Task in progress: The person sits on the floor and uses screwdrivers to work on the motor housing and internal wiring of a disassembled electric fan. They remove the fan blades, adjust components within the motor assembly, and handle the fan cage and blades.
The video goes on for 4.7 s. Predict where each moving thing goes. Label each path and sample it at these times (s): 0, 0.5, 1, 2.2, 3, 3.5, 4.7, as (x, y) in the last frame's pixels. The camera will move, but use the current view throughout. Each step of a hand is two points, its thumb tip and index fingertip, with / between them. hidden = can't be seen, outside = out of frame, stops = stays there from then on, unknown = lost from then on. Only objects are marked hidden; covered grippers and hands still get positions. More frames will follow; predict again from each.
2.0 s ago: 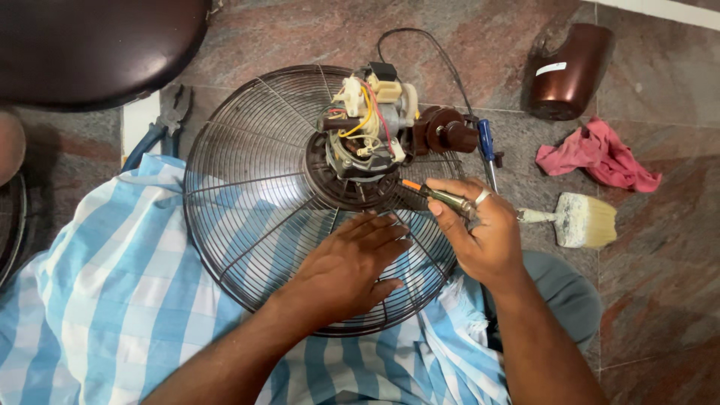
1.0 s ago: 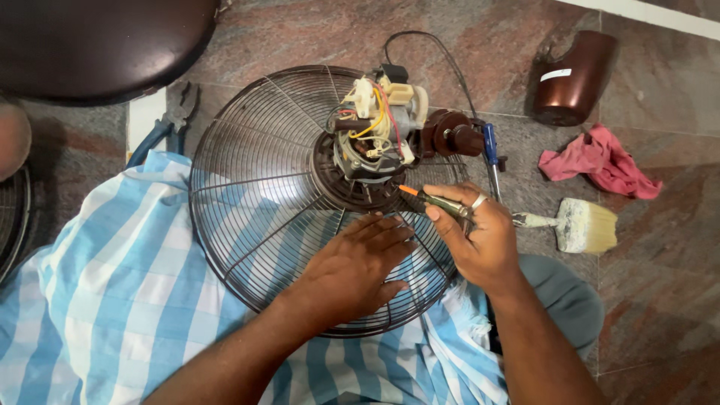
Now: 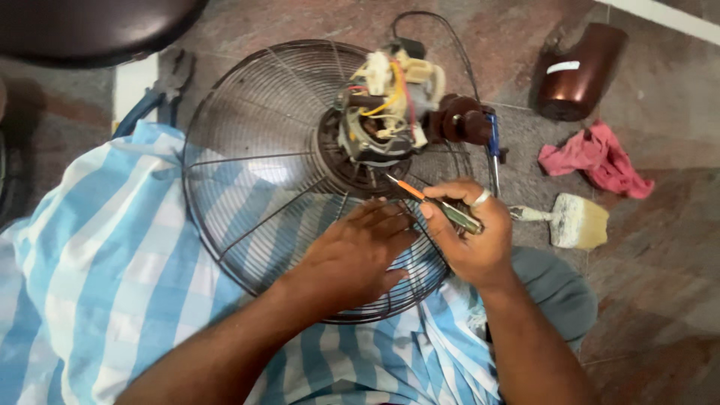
orange and green tester screwdriver: (434, 204) (410, 205) (411, 199) (385, 185) (385, 182) (395, 188) (393, 180)
fan motor with attached rear wire cage: (349, 169) (351, 162) (342, 160) (330, 175) (329, 157) (355, 140) (345, 133)
left hand: (401, 279)/(411, 235) (408, 283)/(415, 240) (375, 269)/(363, 244) (356, 267)/(324, 253) (349, 226)/(331, 208) (340, 173)/(336, 135) (350, 173)/(350, 151)
right hand: (424, 208)/(432, 194) (403, 208)/(406, 193) (403, 199)/(407, 193) (393, 194)/(376, 183) (397, 198)/(380, 185) (392, 196)/(391, 183) (389, 186)/(394, 166)

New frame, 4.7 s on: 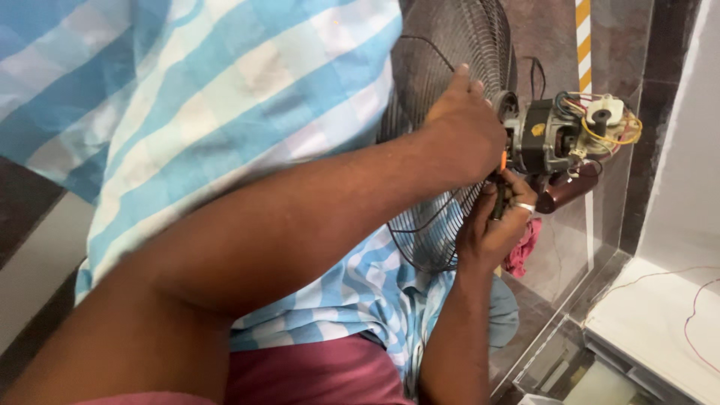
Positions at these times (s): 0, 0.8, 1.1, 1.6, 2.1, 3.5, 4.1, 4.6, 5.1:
orange and green tester screwdriver: (501, 183) (500, 189) (498, 186) (492, 194) (496, 193) (492, 182) (513, 244) (505, 229) (514, 239)
fan motor with attached rear wire cage: (504, 126) (507, 130) (507, 127) (500, 129) (505, 131) (485, 135) (452, 147) stops
left hand: (483, 155)/(477, 137) (485, 167)/(480, 139) (479, 169)/(478, 142) (474, 171)/(470, 143) (476, 170)/(471, 147) (464, 144)/(459, 139) (545, 174)/(520, 171) (533, 164)/(512, 172) (535, 152)/(516, 167)
right hand: (497, 185)/(507, 175) (494, 190)/(501, 177) (493, 189)/(497, 172) (484, 190)/(491, 174) (488, 185)/(494, 170) (492, 199)/(495, 181) (514, 266)/(517, 233) (484, 246)/(519, 224) (507, 258)/(521, 226)

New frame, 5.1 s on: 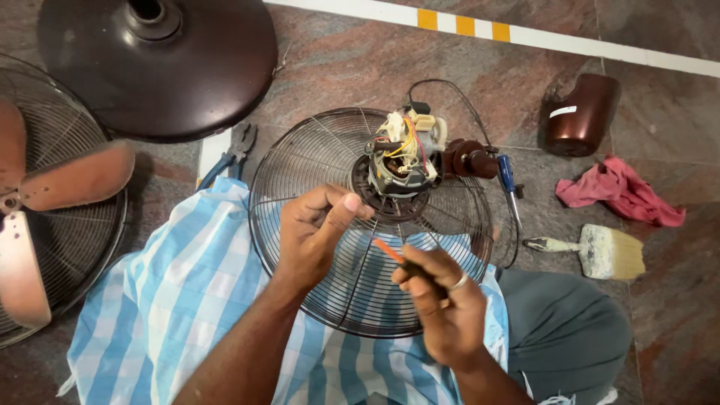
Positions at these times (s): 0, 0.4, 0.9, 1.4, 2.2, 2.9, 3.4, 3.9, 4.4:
orange and green tester screwdriver: (405, 264) (392, 257) (391, 258) (424, 242) (423, 237) (529, 143) (512, 144) (499, 144) hidden
fan motor with attached rear wire cage: (386, 197) (386, 197) (386, 197) (384, 194) (388, 196) (414, 194) (399, 197) (413, 192) (419, 204)
left hand: (352, 201)/(360, 214) (360, 205)/(364, 216) (361, 204)/(364, 215) (369, 212)/(361, 189) (363, 209)/(356, 201) (422, 277)/(421, 246) (400, 321)/(437, 278) (405, 322)/(447, 290) (422, 340)/(465, 317)
right hand: (411, 284)/(405, 249) (402, 271)/(387, 243) (395, 274)/(394, 247) (419, 245)/(426, 229) (423, 250)/(421, 224) (522, 159)/(520, 143) (489, 139)/(479, 138) (488, 143)/(487, 129) (487, 149)/(487, 137)

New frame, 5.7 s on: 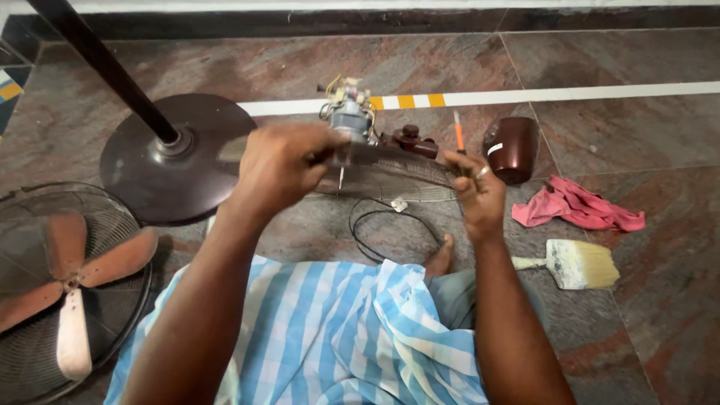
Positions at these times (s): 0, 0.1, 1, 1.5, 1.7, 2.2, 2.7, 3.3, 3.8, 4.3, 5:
orange and green tester screwdriver: (461, 152) (456, 148) (471, 145) (468, 157) (468, 159) (452, 170) (424, 184) (416, 200) (448, 215) (440, 215) (447, 205)
fan motor with attached rear wire cage: (354, 152) (360, 148) (369, 138) (342, 195) (339, 229) (337, 242) (335, 230) (335, 232) (341, 233) (326, 234) (330, 219)
brown four-blade fan propeller: (71, 283) (71, 283) (71, 283) (71, 283) (71, 283) (71, 283) (71, 283) (71, 283) (71, 283) (71, 283) (86, 276)
left hand: (331, 156)/(345, 138) (343, 145)/(357, 126) (368, 128)/(376, 109) (314, 257)/(331, 248) (313, 310)/(327, 302) (323, 337)/(333, 324) (282, 220)/(276, 219) (299, 226)/(294, 215) (310, 236)/(301, 223) (306, 241)/(298, 225) (117, 300)/(49, 316)
right hand: (460, 180)/(450, 158) (446, 180)/(445, 152) (460, 166)/(457, 152) (463, 170)/(457, 164) (461, 173)/(456, 167) (443, 189)/(440, 179) (413, 206)/(415, 184) (414, 208)/(417, 194) (456, 217)/(452, 217) (447, 217)/(445, 217) (454, 205)/(451, 207)

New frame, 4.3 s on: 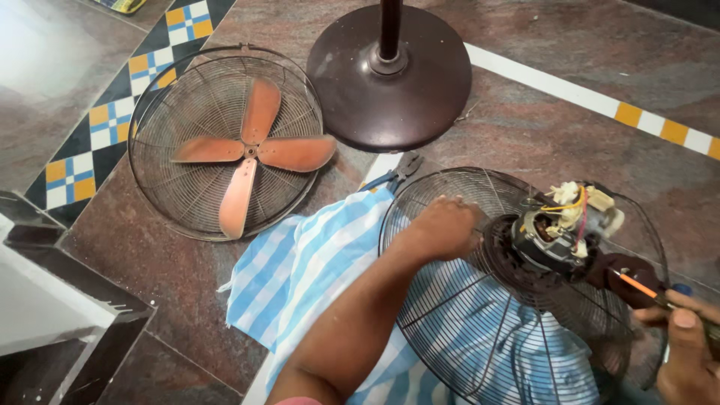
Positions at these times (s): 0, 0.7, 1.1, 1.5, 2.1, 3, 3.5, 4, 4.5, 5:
orange and green tester screwdriver: (668, 304) (716, 317) outside outside outside outside outside outside outside outside
brown four-blade fan propeller: (251, 152) (270, 156) (265, 150) (264, 147) (503, 91) (598, 183) (625, 205) (623, 206) (642, 220) (673, 239)
left hand: (481, 240)/(476, 215) (286, 191)/(238, 177) (284, 192)/(244, 183) (271, 179)/(250, 182) (402, 195)/(478, 126) (485, 227)/(598, 268) (503, 242)/(603, 266) (494, 237)/(607, 293) (522, 261)/(600, 256) (536, 275)/(624, 303)
right hand: (684, 317)/(672, 308) outside/(718, 321) outside outside outside outside outside outside outside/(650, 391) outside

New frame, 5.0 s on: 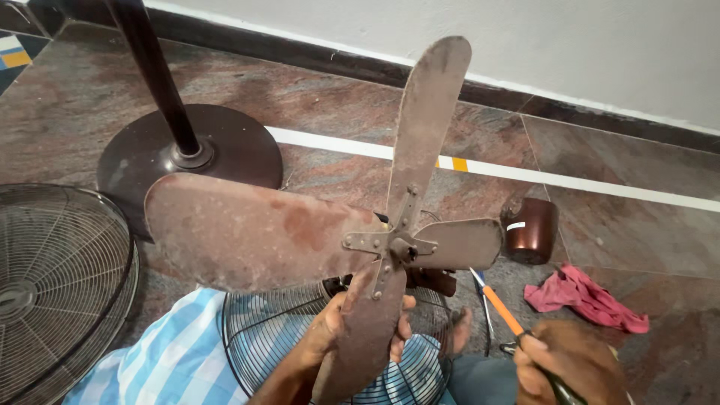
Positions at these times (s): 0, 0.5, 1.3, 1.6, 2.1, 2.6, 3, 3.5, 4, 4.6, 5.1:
orange and green tester screwdriver: (526, 341) (483, 334) (489, 329) (470, 336) (425, 326) (423, 335) (424, 334) (422, 331) (407, 327) (378, 342) (384, 343)
brown four-blade fan propeller: (397, 246) (398, 250) (405, 255) (406, 255) (416, 260) (410, 252) (390, 251) (392, 256) (401, 253) (381, 240) (379, 236)
left hand: (325, 314)/(404, 301) (326, 316)/(406, 304) (331, 324)/(406, 307) (330, 323)/(406, 308) (335, 329)/(407, 331) (348, 330)/(398, 324) (323, 338)/(400, 293) (320, 338)/(399, 311) (331, 344)/(400, 320) (330, 343)/(406, 288) (330, 336)/(404, 280)
right hand: (519, 367)/(521, 346) (466, 350)/(482, 324) (477, 354)/(497, 328) (460, 358)/(474, 326) (431, 351)/(430, 321) (430, 354)/(436, 328) (434, 358)/(449, 337) (426, 351)/(441, 332) (405, 342)/(422, 333) (374, 360)/(393, 349) (380, 360)/(400, 344)

